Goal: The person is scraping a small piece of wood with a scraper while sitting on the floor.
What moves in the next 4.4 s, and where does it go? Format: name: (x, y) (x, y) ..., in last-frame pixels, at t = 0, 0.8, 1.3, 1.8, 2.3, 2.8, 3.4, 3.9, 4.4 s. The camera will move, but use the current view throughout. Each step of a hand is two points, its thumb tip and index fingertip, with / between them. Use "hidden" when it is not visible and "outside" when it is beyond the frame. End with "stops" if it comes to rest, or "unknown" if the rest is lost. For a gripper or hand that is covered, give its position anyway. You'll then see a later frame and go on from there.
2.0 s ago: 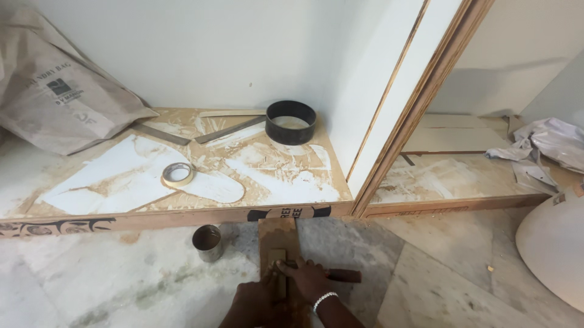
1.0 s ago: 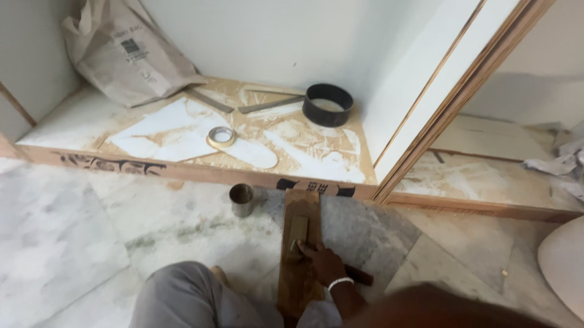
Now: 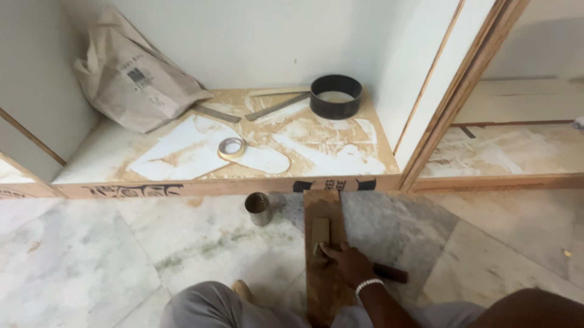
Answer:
chisel-like scraper with dark brown handle: (362, 264) (358, 267) (363, 256) (360, 255) (352, 240) (356, 264) (353, 241) (359, 257) (357, 253)
left hand: (343, 300)/(336, 279) (379, 285)/(374, 264) (312, 277)/(316, 252) (312, 283)/(317, 250) (324, 264)/(313, 233) (330, 297)/(314, 256) (327, 271)/(318, 236) (327, 291)/(317, 251) (320, 276)/(316, 248)
right hand: (340, 269)/(322, 246) (338, 270)/(319, 247) (343, 260)/(321, 243) (340, 260)/(319, 243) (335, 241)/(315, 231) (344, 269)/(315, 253) (329, 242)/(317, 234) (338, 268)/(317, 249) (340, 257)/(319, 245)

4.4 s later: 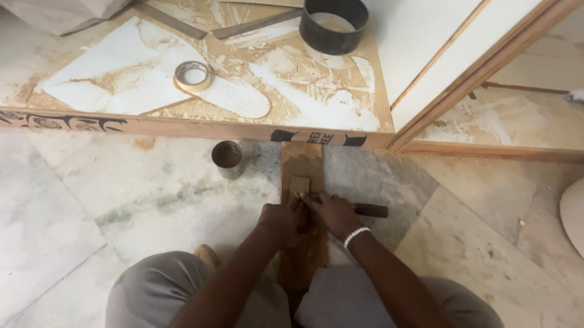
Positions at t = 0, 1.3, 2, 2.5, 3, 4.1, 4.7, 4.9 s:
chisel-like scraper with dark brown handle: (345, 206) (357, 196) (368, 251) (343, 209) (335, 202) (337, 211) (339, 214) (336, 216)
left hand: (305, 232)/(301, 200) (315, 230)/(308, 189) (322, 270)/(318, 242) (307, 206)/(300, 200) (301, 177)/(303, 188) (307, 202)/(315, 162) (308, 200)/(315, 160) (313, 203)/(316, 160)
right hand: (325, 208)/(303, 195) (314, 202)/(308, 183) (323, 262)/(313, 243) (321, 205)/(324, 206) (316, 195)/(318, 197) (327, 188)/(323, 195) (332, 185)/(326, 193) (328, 188)/(320, 196)

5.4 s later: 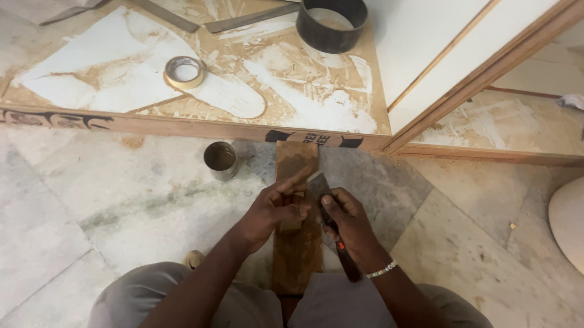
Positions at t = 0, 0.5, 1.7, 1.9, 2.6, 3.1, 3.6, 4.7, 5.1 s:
chisel-like scraper with dark brown handle: (335, 228) (322, 236) (314, 246) (319, 244) (321, 247) (321, 243) (314, 238) (306, 236) (314, 236)
left hand: (303, 211)/(309, 168) (305, 233)/(307, 177) (307, 226)/(306, 175) (314, 228)/(306, 174) (320, 241)/(311, 177) (302, 211)/(301, 173) (296, 183)/(297, 187) (283, 188)/(286, 181) (288, 193)/(294, 182)
right hand: (326, 195)/(322, 206) (318, 202)/(313, 212) (319, 201)/(305, 211) (322, 199)/(312, 210) (325, 200)/(314, 213) (321, 200)/(311, 210) (309, 212)/(294, 204) (310, 212)/(293, 227) (311, 209)/(300, 227)

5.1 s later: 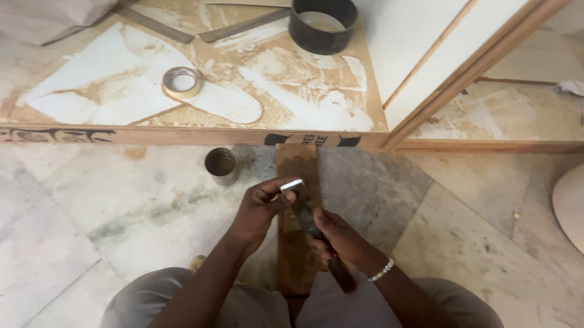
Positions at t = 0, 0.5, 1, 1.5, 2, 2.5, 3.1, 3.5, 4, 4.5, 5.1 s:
chisel-like scraper with dark brown handle: (319, 235) (319, 234) (321, 231) (316, 234) (325, 229) (321, 235) (322, 235) (320, 234) (320, 233) (322, 231) (324, 221)
right hand: (316, 208)/(306, 227) (314, 209)/(303, 228) (319, 207)/(305, 221) (311, 212)/(303, 230) (333, 202)/(319, 230) (328, 203)/(304, 210) (329, 200)/(306, 207) (325, 202)/(304, 212) (324, 201)/(304, 213) (326, 201)/(307, 214) (321, 204)/(307, 210)

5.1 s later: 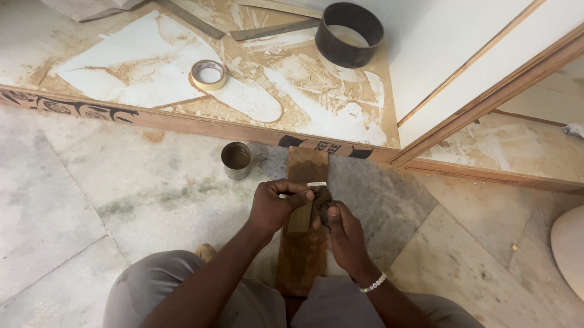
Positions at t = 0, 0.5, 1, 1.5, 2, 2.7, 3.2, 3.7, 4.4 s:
chisel-like scraper with dark brown handle: (333, 223) (324, 212) (330, 207) (334, 219) (355, 228) (350, 191) (360, 249) (342, 222) (342, 196)
left hand: (310, 195)/(310, 193) (297, 189)/(298, 185) (305, 178)/(304, 179) (297, 185)/(291, 190) (301, 235)/(297, 214) (307, 217)/(303, 186) (306, 271)/(304, 230) (299, 257)/(296, 215) (305, 234)/(300, 193)
right hand: (333, 206)/(316, 211) (323, 192)/(311, 207) (316, 195)/(325, 177) (308, 218)/(311, 188) (311, 226)/(311, 211) (312, 193)/(312, 184) (320, 245)/(326, 242) (314, 229)/(299, 210) (327, 198)/(301, 188)

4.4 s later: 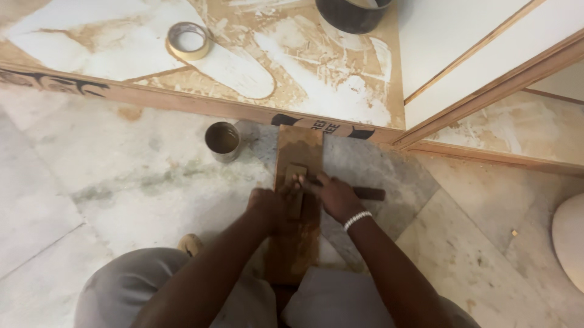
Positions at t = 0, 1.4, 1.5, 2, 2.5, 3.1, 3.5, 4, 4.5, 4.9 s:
chisel-like scraper with dark brown handle: (342, 190) (345, 216) (349, 225) (358, 218) (350, 187) (349, 228) (338, 215) (341, 220) (351, 216) (351, 181)
left hand: (300, 231)/(296, 185) (288, 225)/(289, 187) (291, 250)/(297, 225) (307, 256)/(302, 208) (300, 205)/(299, 173) (288, 255)/(300, 208) (299, 253)/(294, 205) (309, 249)/(299, 211) (314, 248)/(302, 203) (315, 220)/(306, 176)
right hand: (326, 191)/(298, 179) (317, 200)/(306, 188) (318, 213)/(303, 196) (317, 215)/(302, 197) (306, 186)/(307, 173) (313, 219)/(315, 218) (308, 225)/(298, 207) (316, 224)/(304, 206) (318, 217)/(307, 195) (308, 187)/(306, 171)

